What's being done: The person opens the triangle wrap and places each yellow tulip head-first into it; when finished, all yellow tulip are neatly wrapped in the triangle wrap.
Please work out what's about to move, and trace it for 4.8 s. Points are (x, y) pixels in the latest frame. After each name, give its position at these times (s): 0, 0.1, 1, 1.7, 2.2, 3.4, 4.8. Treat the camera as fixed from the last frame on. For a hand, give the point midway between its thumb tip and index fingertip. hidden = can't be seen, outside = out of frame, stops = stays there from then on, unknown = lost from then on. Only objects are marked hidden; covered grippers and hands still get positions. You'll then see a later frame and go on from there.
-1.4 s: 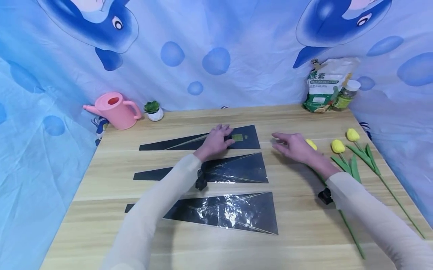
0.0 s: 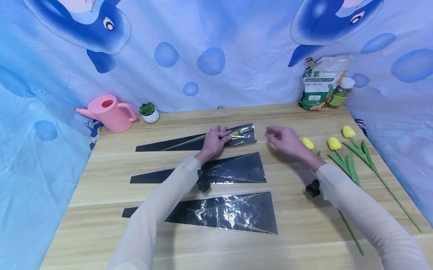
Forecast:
yellow tulip: (322, 162) (322, 162) (322, 162) (330, 190) (330, 189) (313, 151) (294, 116)
right hand: (265, 132) (268, 132) (329, 162) (330, 190) (329, 193) (313, 142) (296, 112)

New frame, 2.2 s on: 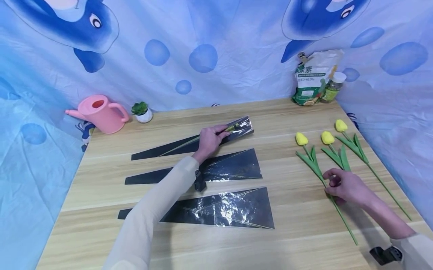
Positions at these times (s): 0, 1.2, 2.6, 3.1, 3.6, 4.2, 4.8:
yellow tulip: (324, 183) (303, 148) (282, 113) (277, 115) (274, 118) (271, 120) (268, 123)
right hand: (323, 187) (307, 137) (289, 108) (282, 112) (278, 113) (273, 116) (269, 118)

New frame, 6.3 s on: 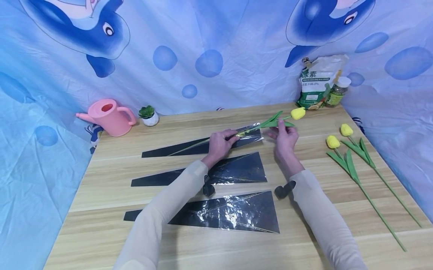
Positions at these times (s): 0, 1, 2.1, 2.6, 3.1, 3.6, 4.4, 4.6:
yellow tulip: (256, 128) (245, 134) (237, 135) (237, 135) (239, 137) (241, 137) (208, 139) (208, 139)
right hand: (277, 119) (274, 124) (275, 122) (267, 124) (261, 123) (256, 121) (266, 121) (272, 126)

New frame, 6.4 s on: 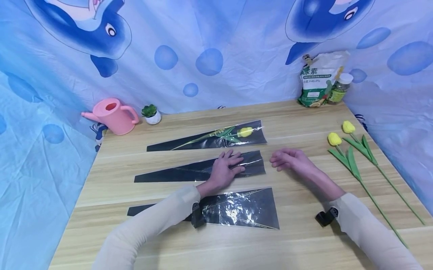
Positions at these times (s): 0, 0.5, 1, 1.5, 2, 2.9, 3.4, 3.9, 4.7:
yellow tulip: (360, 181) (360, 181) (360, 181) (360, 181) (357, 183) (340, 159) (334, 141) (319, 142) (297, 152)
right hand: (272, 155) (270, 159) (319, 149) (357, 160) (352, 174) (341, 147) (344, 127) (327, 131) (303, 141)

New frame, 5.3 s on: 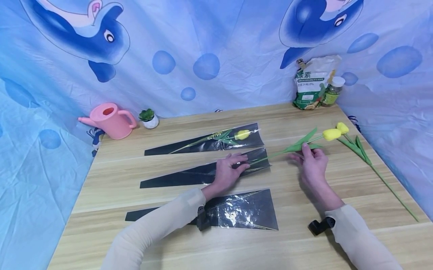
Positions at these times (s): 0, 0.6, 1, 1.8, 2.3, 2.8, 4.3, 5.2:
yellow tulip: (284, 151) (274, 154) (269, 155) (257, 159) (251, 161) (247, 161) (238, 165) (220, 169)
right hand: (302, 144) (298, 145) (294, 148) (288, 153) (283, 152) (283, 151) (272, 158) (263, 159)

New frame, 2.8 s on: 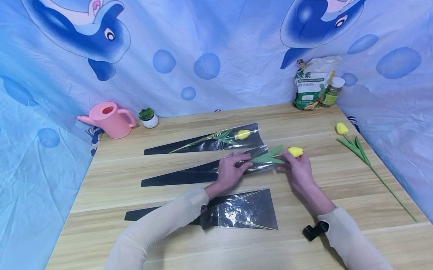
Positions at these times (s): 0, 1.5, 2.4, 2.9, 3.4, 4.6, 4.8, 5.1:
yellow tulip: (248, 161) (238, 164) (221, 168) (221, 169) (213, 168) stops
left hand: (249, 162) (250, 162) (251, 164) (252, 163) (251, 169) (260, 203) stops
right hand: (283, 151) (272, 158) (263, 159) (265, 159) (271, 158) (285, 183) stops

